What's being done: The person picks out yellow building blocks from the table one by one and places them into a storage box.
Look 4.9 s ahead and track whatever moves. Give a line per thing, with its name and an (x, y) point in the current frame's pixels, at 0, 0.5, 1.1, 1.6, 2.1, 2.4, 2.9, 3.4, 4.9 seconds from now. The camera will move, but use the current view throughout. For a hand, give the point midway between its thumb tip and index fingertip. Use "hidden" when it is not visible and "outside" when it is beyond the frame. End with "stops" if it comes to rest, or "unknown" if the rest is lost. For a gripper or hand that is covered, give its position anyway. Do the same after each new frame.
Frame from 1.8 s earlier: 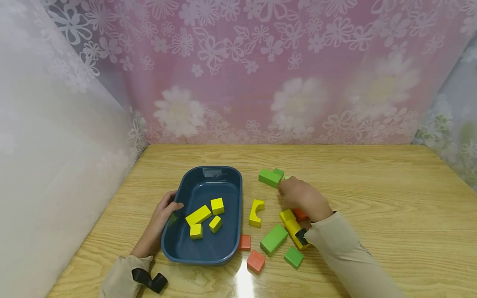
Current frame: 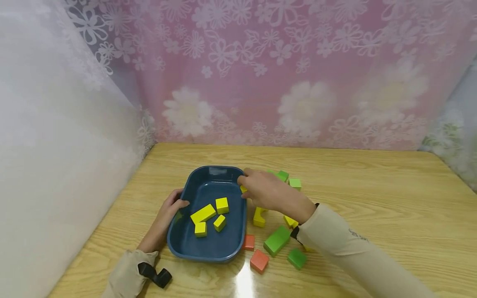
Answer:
short yellow cylinder block: (243, 189) (232, 196) hidden hidden (214, 199) (214, 200) (216, 199) hidden hidden
right hand: (246, 195) (235, 201) (228, 207) (217, 209) (220, 212) (219, 212) (221, 213) stops

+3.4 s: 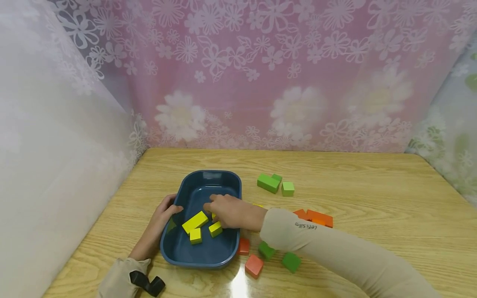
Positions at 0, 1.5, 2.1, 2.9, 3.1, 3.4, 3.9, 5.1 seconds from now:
right hand: (216, 219) (217, 220) (217, 221) (228, 203) (250, 199) (277, 213) (292, 233) (281, 223)

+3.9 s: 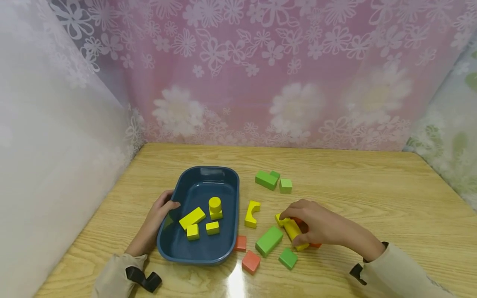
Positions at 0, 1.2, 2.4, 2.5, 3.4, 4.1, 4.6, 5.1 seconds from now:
yellow arch block: (251, 214) (251, 214) (232, 190) (221, 193) (212, 201) stops
right hand: (290, 230) (279, 221) (242, 203) (232, 204) (219, 207) (218, 207) (217, 207) (221, 203)

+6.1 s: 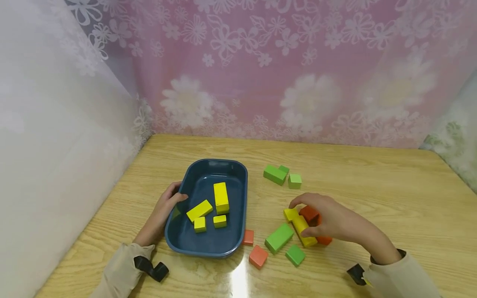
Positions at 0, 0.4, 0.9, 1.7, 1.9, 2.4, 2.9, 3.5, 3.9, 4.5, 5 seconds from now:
long yellow cylinder block: (304, 231) (303, 230) (301, 230) (300, 229) (301, 229) (299, 229) (298, 227) (298, 223) (292, 210) (295, 203) (288, 199)
right hand: (299, 220) (302, 231) (302, 230) (300, 229) (301, 229) (300, 228) (299, 227) (296, 225) (293, 219) (299, 195) (284, 199)

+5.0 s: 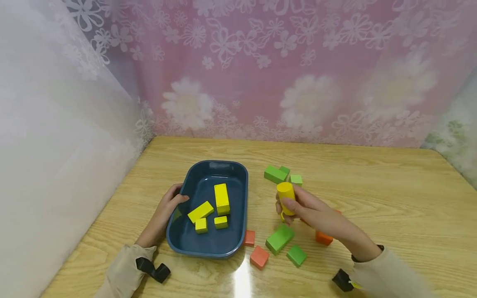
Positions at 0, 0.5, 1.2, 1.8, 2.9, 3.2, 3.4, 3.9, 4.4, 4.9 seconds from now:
long yellow cylinder block: (286, 199) (239, 185) (218, 188) (209, 214) (211, 218) stops
right hand: (284, 199) (240, 184) (220, 187) (213, 215) (215, 217) (216, 217) (216, 217) (216, 217) (215, 212) (264, 197)

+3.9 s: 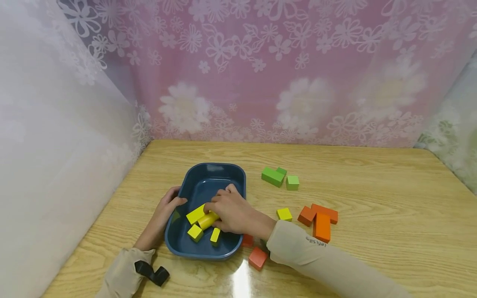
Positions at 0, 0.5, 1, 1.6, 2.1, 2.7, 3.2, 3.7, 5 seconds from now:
yellow triangular block: (284, 214) (284, 214) (284, 214) (284, 214) (281, 213) (281, 213) (273, 203) (263, 196) (234, 196)
right hand: (214, 219) (213, 213) (260, 198) (280, 210) (285, 213) (281, 215) (274, 204) (264, 198) (238, 198)

